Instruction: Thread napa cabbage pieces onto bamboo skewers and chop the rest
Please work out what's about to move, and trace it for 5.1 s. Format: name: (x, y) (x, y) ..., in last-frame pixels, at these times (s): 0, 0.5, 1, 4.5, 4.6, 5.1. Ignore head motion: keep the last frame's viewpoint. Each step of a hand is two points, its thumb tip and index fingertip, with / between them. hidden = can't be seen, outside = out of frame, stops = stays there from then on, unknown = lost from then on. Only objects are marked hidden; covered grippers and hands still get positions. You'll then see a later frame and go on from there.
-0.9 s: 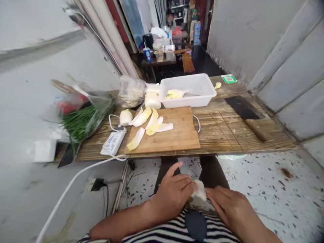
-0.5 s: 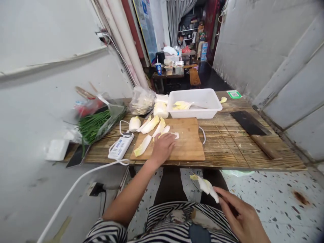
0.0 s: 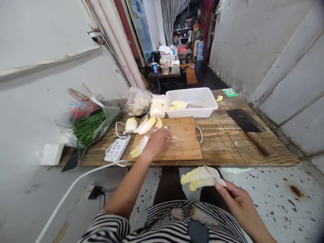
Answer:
bamboo skewer with cabbage leaves: (204, 178) (203, 192) (205, 193) hidden (218, 238) (217, 236)
napa cabbage leaf: (167, 137) (182, 179) (184, 181) (194, 216) stops
left hand: (172, 139)/(173, 139) (187, 169)/(189, 168) (190, 172)/(190, 171) (192, 231)/(196, 221) (192, 231)/(197, 221) (191, 236)/(198, 225)
right hand: (216, 187)/(210, 179) (222, 199)/(215, 196) (223, 199)/(217, 199) unknown

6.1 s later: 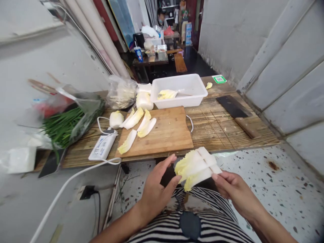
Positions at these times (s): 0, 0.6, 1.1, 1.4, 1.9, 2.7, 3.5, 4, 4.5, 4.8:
bamboo skewer with cabbage leaves: (199, 170) (193, 160) (183, 152) (179, 151) (184, 150) (188, 155) (184, 142) (183, 147) (184, 149) (183, 151)
napa cabbage leaf: (191, 159) (186, 149) (176, 144) (172, 142) (179, 142) (185, 146) (182, 133) (182, 134) (181, 134) (178, 136)
left hand: (177, 176)/(174, 156) (173, 160)/(172, 151) (167, 151)/(179, 145) (169, 149)/(175, 143) (176, 151)/(178, 142) (180, 150)/(183, 144) (180, 148)/(183, 147) (178, 147)/(182, 144) (177, 147)/(179, 146) (170, 140)/(174, 137)
right hand: (213, 173)/(218, 187) (206, 168)/(204, 169) (196, 174)/(188, 159) (191, 175)/(185, 165) (186, 171)/(183, 167) (189, 156)/(187, 146) (183, 170)/(179, 170) (184, 171)/(180, 169) (182, 170)/(177, 171) (182, 172)/(178, 171)

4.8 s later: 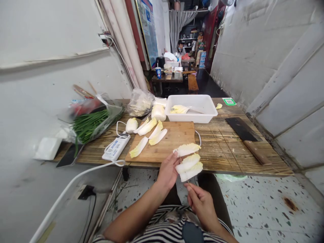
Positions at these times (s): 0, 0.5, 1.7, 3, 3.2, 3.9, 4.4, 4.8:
bamboo skewer with cabbage leaves: (189, 165) (188, 165) (186, 161) (192, 162) (190, 163) (187, 148) (186, 149) (190, 144)
napa cabbage leaf: (186, 149) (182, 150) (185, 150) (189, 151) (188, 152) (183, 140) (181, 141) (186, 135)
left hand: (179, 152)/(183, 150) (180, 154)/(180, 151) (180, 153)/(180, 151) (188, 162)/(188, 154) (187, 161)/(186, 153) (180, 147)/(182, 144) (179, 150)/(180, 148) (177, 148)/(180, 145)
right hand: (187, 186)/(182, 186) (186, 187)/(181, 186) (188, 163)/(187, 161) (196, 170)/(194, 165) (195, 172)/(194, 169) (190, 180)/(185, 182) (191, 177)/(187, 177) (205, 168)/(200, 163)

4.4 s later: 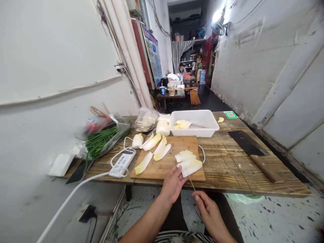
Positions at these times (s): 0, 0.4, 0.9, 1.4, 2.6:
bamboo skewer with cabbage leaves: (189, 165) (193, 159) (195, 182) (201, 191) (210, 234)
napa cabbage leaf: (185, 156) (189, 150) (183, 175) (194, 181) (196, 219)
left hand: (182, 166)/(184, 163) (180, 163)/(183, 160) (186, 165)/(186, 161) (201, 181)/(200, 177) (193, 221)/(199, 220)
right hand: (196, 196)/(192, 195) (209, 185)/(204, 179) (226, 200)/(216, 196) (215, 200)/(218, 181) outside

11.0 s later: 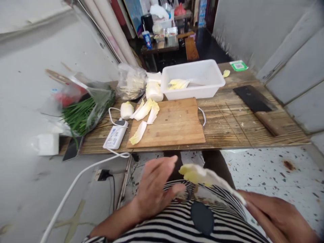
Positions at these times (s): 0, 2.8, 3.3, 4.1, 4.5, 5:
napa cabbage leaf: (138, 133) (138, 133) (143, 129) (148, 138) (156, 152) (162, 152)
bamboo skewer: (229, 124) (229, 124) (234, 129) (210, 146) (195, 157) (201, 153)

